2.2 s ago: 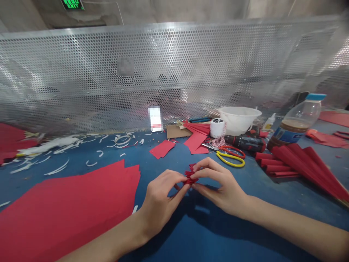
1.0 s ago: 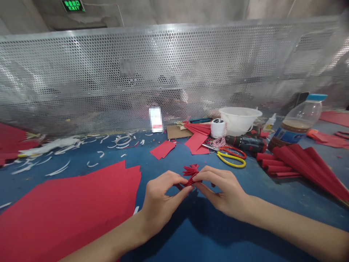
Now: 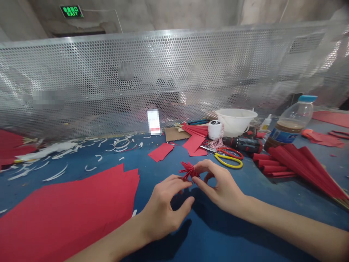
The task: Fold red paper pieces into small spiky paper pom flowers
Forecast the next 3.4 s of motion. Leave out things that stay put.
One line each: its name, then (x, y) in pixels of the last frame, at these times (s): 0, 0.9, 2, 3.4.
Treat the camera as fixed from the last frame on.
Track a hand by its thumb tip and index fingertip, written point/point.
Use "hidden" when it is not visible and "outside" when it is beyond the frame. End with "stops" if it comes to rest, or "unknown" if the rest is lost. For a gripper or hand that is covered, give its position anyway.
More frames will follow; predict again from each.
spiky red paper flower: (189, 171) (189, 191) (187, 185) (188, 188)
left hand: (191, 199)/(194, 189) (185, 194)/(189, 186) (188, 186)/(189, 184) (189, 185)/(195, 185)
right hand: (196, 178)/(194, 171) (198, 189)/(191, 187) (193, 187)/(191, 186) (194, 191)/(196, 193)

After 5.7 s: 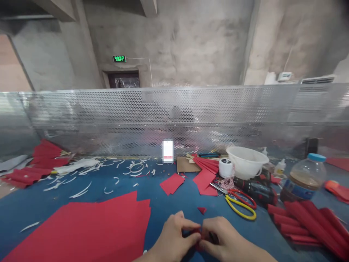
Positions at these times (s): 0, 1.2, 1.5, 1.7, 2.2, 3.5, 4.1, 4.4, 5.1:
spiky red paper flower: (198, 234) (195, 230) (196, 230) (196, 231) (197, 232) (195, 216) (196, 222) (197, 223) (198, 229)
small folded red paper triangle: (202, 210) (202, 210) (203, 210) (209, 211) (208, 214) (205, 230) (202, 237) (204, 240) (203, 247)
left hand: (200, 237)/(206, 241) (200, 238)/(203, 232) (199, 236)/(204, 228) (198, 237)/(202, 232) (197, 242)/(201, 240) (193, 223)/(190, 224) (190, 232)/(196, 233) (191, 234)/(196, 234) (192, 236)/(196, 240)
right hand: (203, 243)/(208, 246) (207, 219)/(204, 217) (208, 212)/(204, 211) (211, 215)/(207, 211) (208, 220)/(205, 216) (212, 231)/(205, 224) (210, 236)/(204, 233) (211, 239)/(207, 238) (212, 245)/(207, 244)

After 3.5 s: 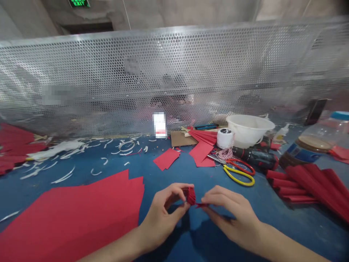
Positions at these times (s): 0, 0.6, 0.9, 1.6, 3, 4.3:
spiky red paper flower: (190, 196) (191, 202) (192, 204) (194, 209) (195, 198) (193, 205)
small folded red paper triangle: (201, 205) (198, 210) (200, 214) (200, 218) hidden hidden
left hand: (187, 203)/(185, 204) (184, 212)/(191, 216) (186, 215)/(192, 217) (187, 217)/(192, 223) (189, 205)/(195, 197) (192, 199)/(196, 198)
right hand: (209, 210)/(202, 206) (207, 215)/(202, 216) (209, 219)/(204, 221) (211, 225)/(204, 227) (200, 196)/(200, 193) (200, 202)/(194, 203)

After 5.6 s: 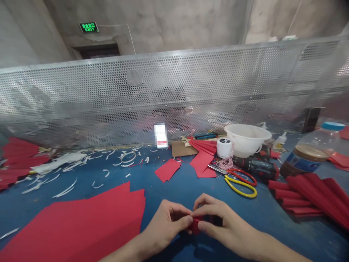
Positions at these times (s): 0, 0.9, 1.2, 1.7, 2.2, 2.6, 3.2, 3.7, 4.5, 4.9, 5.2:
spiky red paper flower: (195, 224) (195, 218) (195, 220) (195, 220) (196, 224) (197, 228) (197, 227) (196, 227) (196, 210) (192, 198) (197, 217)
left hand: (196, 218)/(199, 220) (196, 210)/(199, 214) (196, 209)/(199, 217) (196, 212)/(198, 220) (193, 197)/(194, 227) (197, 200)/(190, 229) (196, 201)/(187, 228) (195, 202)/(188, 231) (196, 202)/(199, 208) (196, 207)/(193, 191) (184, 216)/(191, 194)
right hand: (198, 224)/(193, 227) (197, 230)/(192, 214) (197, 228)/(191, 210) (197, 233)/(193, 216) (197, 233)/(197, 223) (200, 234)/(195, 227) (194, 239)/(196, 230) (194, 236)/(197, 232) (197, 220)/(191, 200) (206, 191)/(201, 184) (206, 192)/(201, 187)

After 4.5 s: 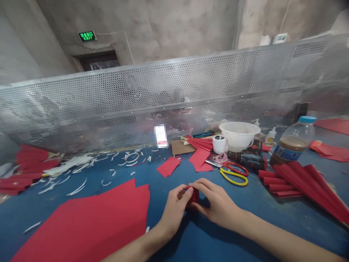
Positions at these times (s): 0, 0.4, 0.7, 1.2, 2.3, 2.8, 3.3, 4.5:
spiky red paper flower: (193, 195) (190, 187) (194, 202) (193, 201) (195, 198) (197, 200) (194, 199) (194, 198)
left hand: (193, 188)/(195, 194) (193, 194)/(191, 181) (184, 202)/(189, 184) (186, 203)/(194, 189) (193, 198)/(194, 193) (192, 198)/(195, 193) (192, 198)/(195, 191) (199, 208)/(195, 194)
right hand: (194, 204)/(189, 188) (201, 180)/(197, 175) (201, 181)/(198, 178) (204, 203)/(194, 191) (202, 196)/(196, 187) (202, 195)/(205, 194) (201, 206)/(196, 194) (204, 201)/(195, 195)

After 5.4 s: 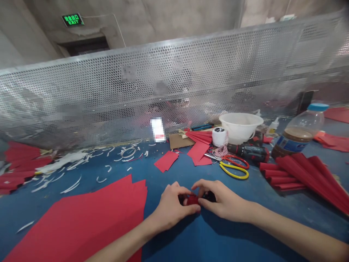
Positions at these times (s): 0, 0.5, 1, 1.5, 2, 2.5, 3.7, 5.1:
left hand: (201, 208)/(195, 201) (199, 209)/(195, 209) (199, 210)/(193, 209) (200, 210)/(193, 208) (201, 209)/(195, 207) (200, 206)/(196, 205) (198, 206)/(197, 210) (198, 210)/(192, 217)
right hand: (202, 200)/(193, 192) (206, 205)/(191, 205) (205, 205)/(195, 205) (204, 204)/(193, 202) (204, 205)/(195, 202) (205, 206)/(198, 202) (200, 203)/(199, 202) (201, 208)/(194, 202)

